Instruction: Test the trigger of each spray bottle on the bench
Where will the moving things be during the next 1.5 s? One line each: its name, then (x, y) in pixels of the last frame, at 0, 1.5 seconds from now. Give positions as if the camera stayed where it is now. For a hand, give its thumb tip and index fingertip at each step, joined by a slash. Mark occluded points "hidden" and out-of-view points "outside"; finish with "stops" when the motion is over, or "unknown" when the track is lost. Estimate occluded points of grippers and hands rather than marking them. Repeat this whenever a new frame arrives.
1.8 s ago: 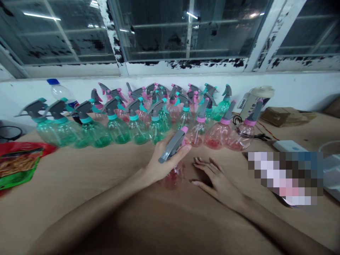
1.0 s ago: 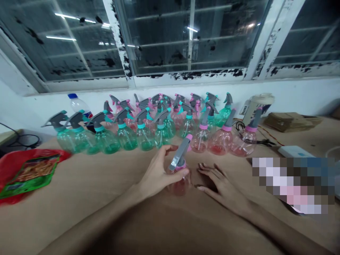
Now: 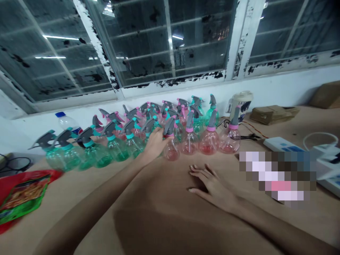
left hand: (171, 137)/(168, 136) (202, 142)/(197, 131)

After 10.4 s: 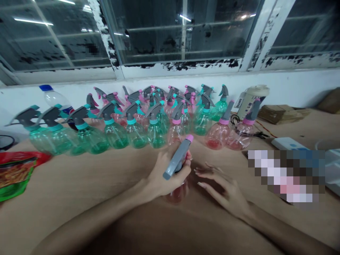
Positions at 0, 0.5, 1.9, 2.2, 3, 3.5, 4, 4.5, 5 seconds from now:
pink spray bottle with grey trigger head: (177, 174) (183, 175) (197, 124) stops
pink spray bottle with grey trigger head: (220, 127) (220, 127) (220, 127) (220, 127) (220, 127) (213, 151) (170, 169) (177, 167) (174, 158)
left hand: (187, 161)/(191, 161) (197, 162)/(193, 148) (175, 170)/(175, 160) (176, 170)/(175, 159) (176, 172)/(177, 162) (179, 173)/(176, 155) (185, 160)/(179, 134) (179, 157)/(178, 157) (184, 149)/(182, 152)
right hand: (202, 187)/(197, 177) (178, 210)/(186, 168) (189, 135)/(205, 118) (212, 135)/(217, 130) (215, 133)/(223, 125) (200, 170)/(207, 145) (181, 197)/(177, 164) (205, 179)/(202, 160) (191, 180)/(189, 160)

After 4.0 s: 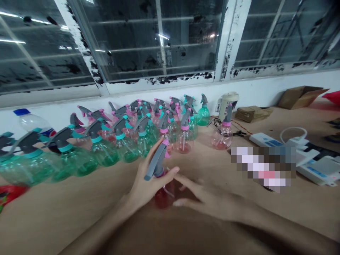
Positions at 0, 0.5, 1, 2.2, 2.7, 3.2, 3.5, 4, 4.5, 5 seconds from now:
pink spray bottle with grey trigger head: (161, 178) (168, 176) (165, 169) (166, 169) stops
left hand: (176, 168)/(168, 143) (171, 165)/(171, 166) (175, 158)/(174, 160) (176, 159)/(173, 161) (179, 160)/(178, 163) unknown
right hand: (178, 206)/(170, 173) (199, 184)/(194, 165) (186, 187)/(182, 167) (195, 172)/(197, 155) (195, 173)/(196, 155) (197, 170)/(201, 154) stops

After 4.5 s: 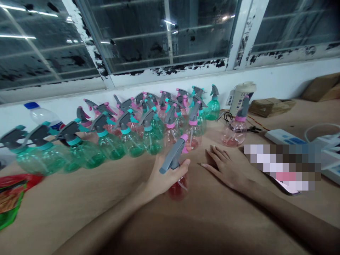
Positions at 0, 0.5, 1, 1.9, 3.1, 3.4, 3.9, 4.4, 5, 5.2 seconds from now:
pink spray bottle with grey trigger head: (176, 171) (175, 171) (176, 171) (174, 173) (176, 167) (176, 168) (176, 173) (184, 172) (219, 132) (215, 128)
left hand: (186, 160)/(179, 165) (189, 158)/(185, 161) (185, 158)/(182, 158) (187, 160)/(184, 163) (185, 159)/(182, 161) (188, 158)/(185, 157) (189, 159)/(184, 158) (194, 172)/(174, 134) (189, 177)/(188, 161) (189, 178)/(191, 165)
right hand: (204, 166)/(208, 150) (204, 166)/(207, 151) (205, 165)/(207, 151) (208, 162)/(207, 152) (210, 163)/(208, 152) (210, 163)/(208, 152) (195, 189)/(191, 166) (177, 195)/(182, 169) (215, 144)/(221, 129) (212, 137)/(219, 125)

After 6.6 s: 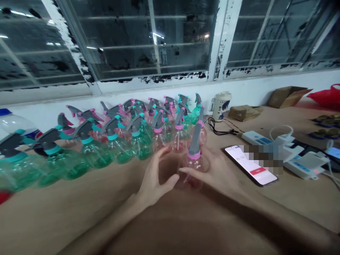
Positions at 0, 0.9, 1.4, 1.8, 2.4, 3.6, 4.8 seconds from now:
pink spray bottle with grey trigger head: (193, 161) (148, 176) (150, 172) stops
left hand: (177, 175)/(170, 150) (166, 163)/(166, 162) (168, 158)/(167, 165) (169, 162)/(165, 162) (169, 161)/(166, 164) (169, 160)/(166, 164) (167, 161)/(167, 164)
right hand: (184, 168)/(189, 153) (180, 181)/(174, 174) (183, 173)/(178, 168) (183, 173)/(178, 166) (183, 173)/(181, 163) (184, 168)/(187, 158) (184, 169)/(187, 158)

